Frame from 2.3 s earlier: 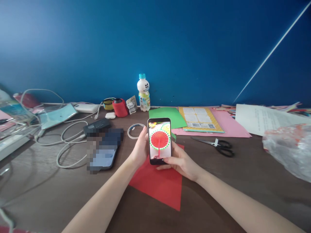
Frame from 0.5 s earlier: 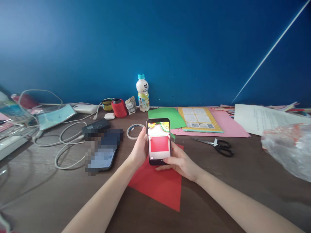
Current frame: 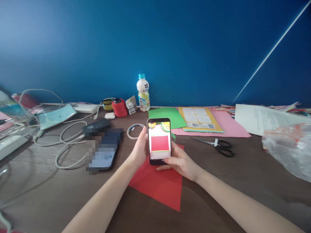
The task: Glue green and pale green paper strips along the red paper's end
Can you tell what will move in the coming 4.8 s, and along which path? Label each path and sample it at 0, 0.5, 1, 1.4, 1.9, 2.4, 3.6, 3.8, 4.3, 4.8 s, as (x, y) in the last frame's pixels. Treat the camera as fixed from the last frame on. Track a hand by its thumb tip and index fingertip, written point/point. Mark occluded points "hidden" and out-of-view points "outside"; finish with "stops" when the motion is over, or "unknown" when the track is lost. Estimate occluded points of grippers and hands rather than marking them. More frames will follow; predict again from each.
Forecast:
right hand: (164, 160)/(160, 139) (165, 153)/(160, 138) (170, 164)/(160, 139) (165, 149)/(161, 143) (165, 150)/(161, 143) (166, 152)/(160, 142) (164, 154)/(160, 143) (164, 159)/(160, 143) (164, 162)/(159, 142) (164, 163)/(159, 143)

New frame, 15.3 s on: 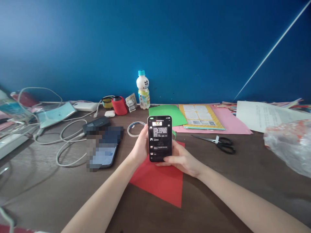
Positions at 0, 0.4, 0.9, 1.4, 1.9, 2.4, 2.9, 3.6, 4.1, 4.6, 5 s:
left hand: (149, 123)/(165, 129) (149, 122)/(164, 129) (149, 123)/(164, 130) (148, 123)/(163, 131) (150, 124)/(164, 131) (151, 132)/(160, 133) (150, 134)/(159, 131) (159, 134)/(163, 135) (150, 124)/(162, 131) (153, 130)/(159, 133) (152, 127)/(161, 134)

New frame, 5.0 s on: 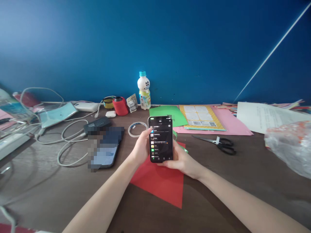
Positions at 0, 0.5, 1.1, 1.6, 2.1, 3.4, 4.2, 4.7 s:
right hand: (163, 165)/(160, 140) (164, 165)/(161, 140) (164, 160)/(161, 140) (168, 144)/(159, 141) (167, 152)/(160, 142) stops

